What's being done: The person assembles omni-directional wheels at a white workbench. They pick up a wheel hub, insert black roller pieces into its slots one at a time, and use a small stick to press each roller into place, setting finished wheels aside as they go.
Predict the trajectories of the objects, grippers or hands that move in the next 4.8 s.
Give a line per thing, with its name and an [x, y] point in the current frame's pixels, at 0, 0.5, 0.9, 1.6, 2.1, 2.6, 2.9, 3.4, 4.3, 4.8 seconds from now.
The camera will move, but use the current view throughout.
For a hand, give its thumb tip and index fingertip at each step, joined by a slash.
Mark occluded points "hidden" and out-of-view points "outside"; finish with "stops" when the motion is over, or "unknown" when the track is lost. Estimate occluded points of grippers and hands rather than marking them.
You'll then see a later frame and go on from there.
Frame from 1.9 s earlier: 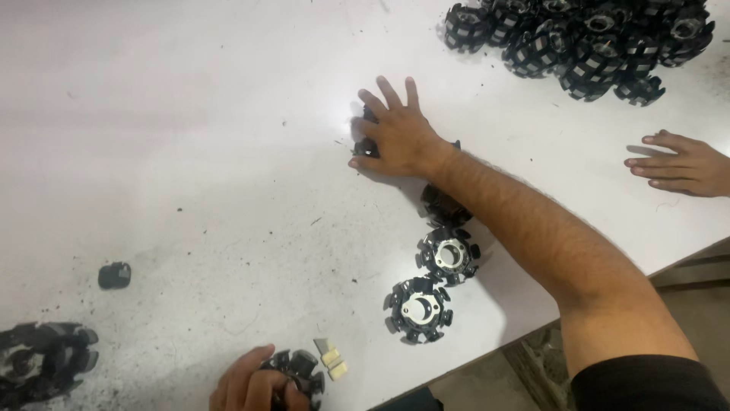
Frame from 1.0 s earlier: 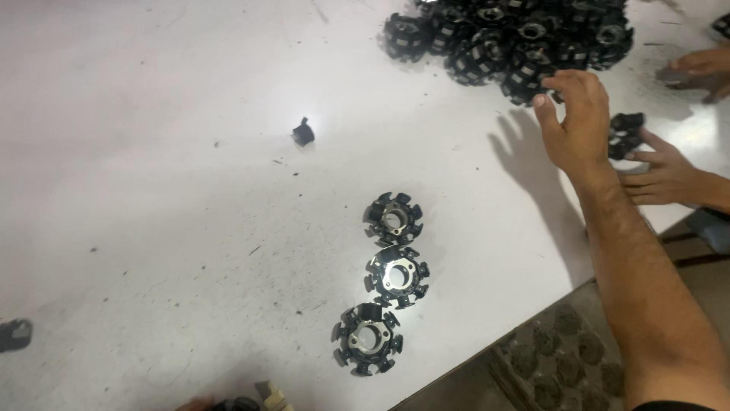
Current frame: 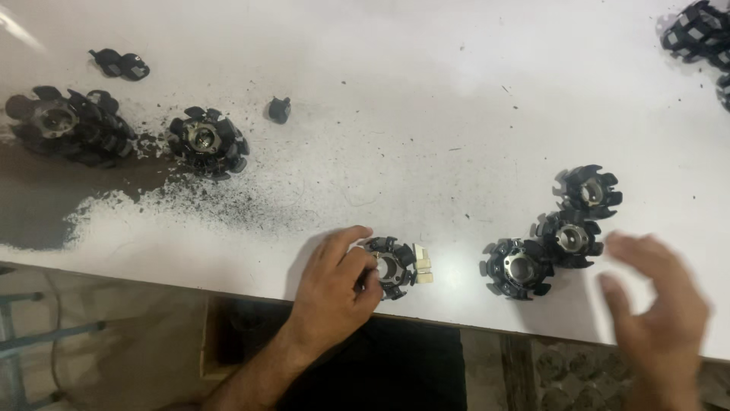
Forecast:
small blade tool with cream handle: [423, 265] [415, 263] [443, 260] [423, 281] [422, 284] [421, 282] [421, 282] [428, 282] [438, 271] [428, 272]
black wheel with metal hub: [386, 268] [376, 266] [380, 255] [395, 260] [393, 261] [394, 260] [395, 259] [396, 257] [395, 262] [395, 264]
left hand: [378, 271]/[371, 263] [388, 281]/[383, 260] [384, 260]/[376, 246] [399, 264]/[395, 248] [395, 262]/[391, 250] [394, 272]/[390, 260] [404, 261]/[394, 255] [397, 258]/[396, 246] [393, 255]/[391, 233] [391, 264]/[394, 245]
right hand: [598, 270]/[612, 250] [417, 283]/[431, 265] [438, 265]/[446, 263] [417, 279]/[427, 266] [413, 279]/[424, 269] [414, 275]/[421, 263] [415, 274]/[421, 262] [417, 274]/[426, 264] [429, 262]/[438, 257] [424, 266]/[433, 257]

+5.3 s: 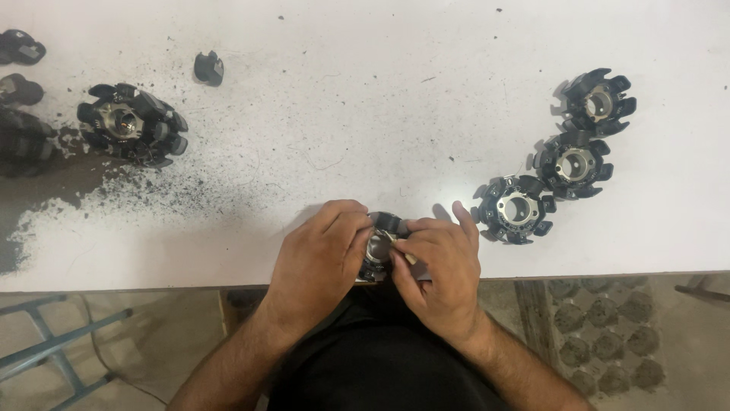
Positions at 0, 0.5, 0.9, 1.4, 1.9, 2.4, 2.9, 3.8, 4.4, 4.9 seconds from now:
small blade tool with cream handle: [405, 252] [403, 254] [397, 256] [390, 256] [474, 230] [515, 189] [401, 250] [402, 250] [403, 258] [398, 257]
black wheel with metal hub: [378, 245] [377, 246] [374, 250] [371, 250] [450, 229] [490, 191] [500, 189] stops
black wheel with metal hub: [123, 121] [123, 121] [123, 121] [123, 121] [122, 118] [347, 228] [367, 237] [369, 237] [371, 241] [373, 243]
left hand: [369, 232]/[365, 222] [367, 237]/[361, 225] [362, 247]/[359, 234] [359, 248]/[352, 237] [171, 134]/[46, 86] [379, 261]/[327, 189] [369, 255]/[363, 247] [371, 242]/[363, 229] [372, 245]/[368, 234] [368, 255]/[364, 246]
right hand: [394, 253]/[402, 243] [393, 251]/[399, 242] [389, 255]/[396, 249] [384, 253]/[385, 249] [460, 229]/[474, 223] [506, 188]/[519, 181] [398, 253]/[401, 245] [395, 252]/[400, 241] [394, 257]/[403, 249] [393, 258]/[398, 250]

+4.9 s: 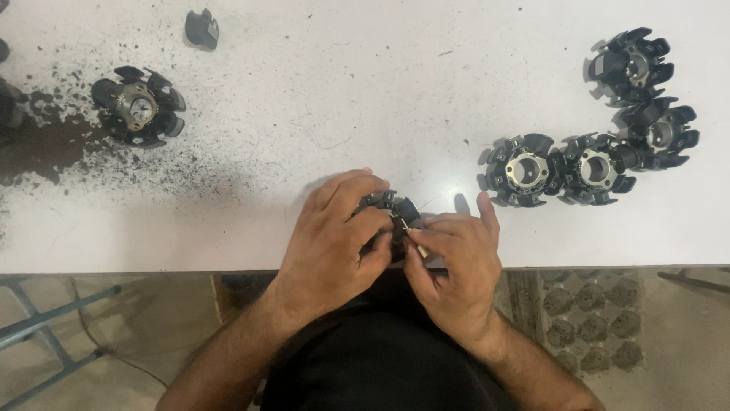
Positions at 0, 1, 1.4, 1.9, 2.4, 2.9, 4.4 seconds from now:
small blade tool with cream handle: [416, 242] [415, 234] [415, 240] [431, 231] [433, 236] [431, 233] [410, 253]
left hand: [385, 239]/[381, 230] [386, 224]/[384, 211] [382, 228]/[374, 225] [390, 227]/[389, 203] [387, 224]/[386, 209] [373, 232]/[378, 220] [382, 240]/[376, 232]
right hand: [410, 243]/[418, 235] [414, 241]/[417, 237] [415, 245]/[419, 241] [423, 230]/[430, 224] [422, 234]/[433, 226] [422, 234]/[430, 227] [401, 250]/[410, 244]

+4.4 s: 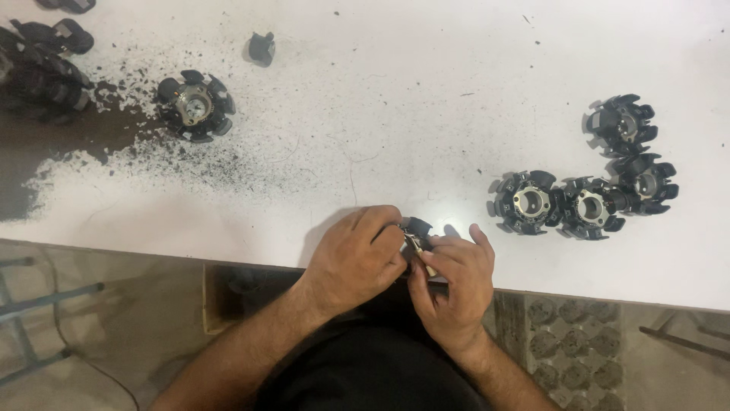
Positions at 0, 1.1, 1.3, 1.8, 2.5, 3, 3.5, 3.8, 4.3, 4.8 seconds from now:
small blade tool with cream handle: [424, 261] [471, 221] [476, 217] [415, 232] [421, 213] [418, 247] [407, 252] [409, 253] [409, 257] [426, 251]
black wheel with metal hub: [403, 245] [461, 179] [476, 164] stops
black wheel with metal hub: [194, 106] [287, 169] [367, 247] [377, 238] [381, 240] [383, 237] [380, 239] [381, 238] [380, 238] [374, 244]
left hand: [399, 248]/[396, 238] [309, 205]/[290, 111] [353, 282]/[391, 199] [393, 253]/[380, 238] [378, 269]/[382, 259] [383, 242]/[381, 227] [380, 245]/[378, 233] [387, 239]/[380, 233] [378, 239]/[376, 227] [358, 230]/[342, 218]
right hand: [415, 259]/[426, 252] [460, 216]/[471, 208] [468, 221]/[480, 214] [411, 237]/[420, 225] [429, 230]/[434, 217] [411, 254]/[422, 244] [401, 254]/[407, 243] [402, 252]/[409, 244] [400, 254]/[408, 246] [417, 254]/[428, 246]

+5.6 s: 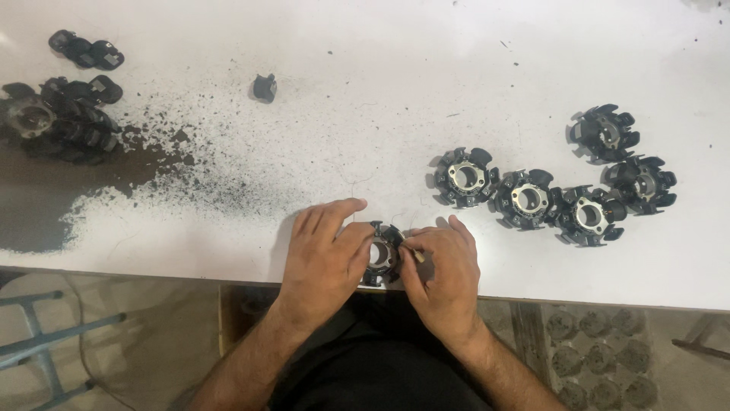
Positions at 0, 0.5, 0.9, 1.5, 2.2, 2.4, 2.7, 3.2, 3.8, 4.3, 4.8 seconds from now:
small blade tool with cream handle: [414, 251] [413, 254] [405, 264] [389, 255] [485, 219] [487, 200] [439, 242] [459, 253] [420, 263] [408, 270] [406, 267]
black wheel with metal hub: [376, 253] [382, 259] [382, 260] [373, 258] [462, 219] [467, 203] stops
black wheel with metal hub: [32, 118] [32, 118] [32, 118] [32, 118] [36, 113] [107, 143] [184, 195] [359, 251] [385, 251] [380, 255] [379, 254]
black wheel with metal hub: hidden hidden hidden hidden [80, 124] [144, 149] [220, 191] [220, 206] stops
black wheel with metal hub: hidden hidden hidden hidden hidden [160, 157] [229, 202] hidden hidden hidden hidden
left hand: [368, 244]/[368, 231] [374, 250]/[373, 234] [368, 256]/[369, 240] [368, 262]/[365, 251] [91, 97]/outside [162, 163]/[95, 88] [255, 224]/[191, 133] [399, 280]/[362, 202] [392, 262]/[382, 243] [382, 255]/[379, 247] [386, 256]/[380, 250]
right hand: [405, 250]/[410, 242] [405, 254]/[410, 244] [396, 264]/[400, 256] [390, 263]/[390, 258] [473, 218]/[483, 213] [477, 200]/[487, 196] [434, 248]/[445, 237] [457, 261]/[469, 251] [415, 268]/[423, 256] [402, 272]/[406, 258] [399, 266]/[405, 257]

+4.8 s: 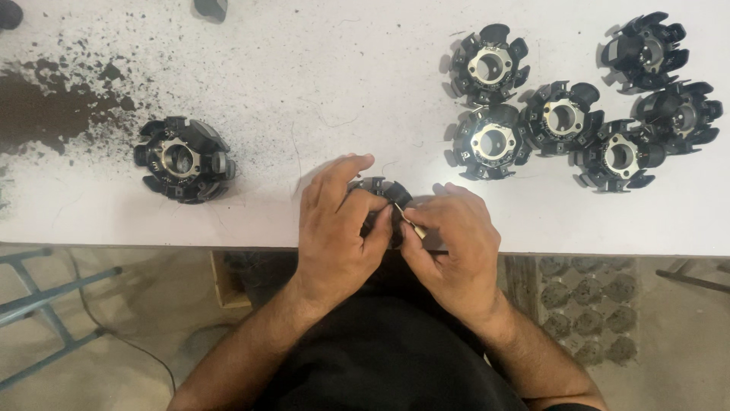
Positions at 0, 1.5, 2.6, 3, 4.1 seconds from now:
small blade tool with cream handle: [413, 225] [413, 213] [414, 212] [403, 227] [389, 225]
black wheel with metal hub: [381, 212] [373, 217] [375, 217] [378, 220] [369, 226]
left hand: [389, 212]/[381, 206] [360, 205]/[357, 188] [365, 223]/[370, 205] [362, 216]/[361, 200] [358, 231]/[353, 223]
right hand: [405, 224]/[413, 214] [406, 212]/[413, 204] [402, 214]/[406, 204] [394, 228]/[399, 217] [387, 228]/[388, 223]

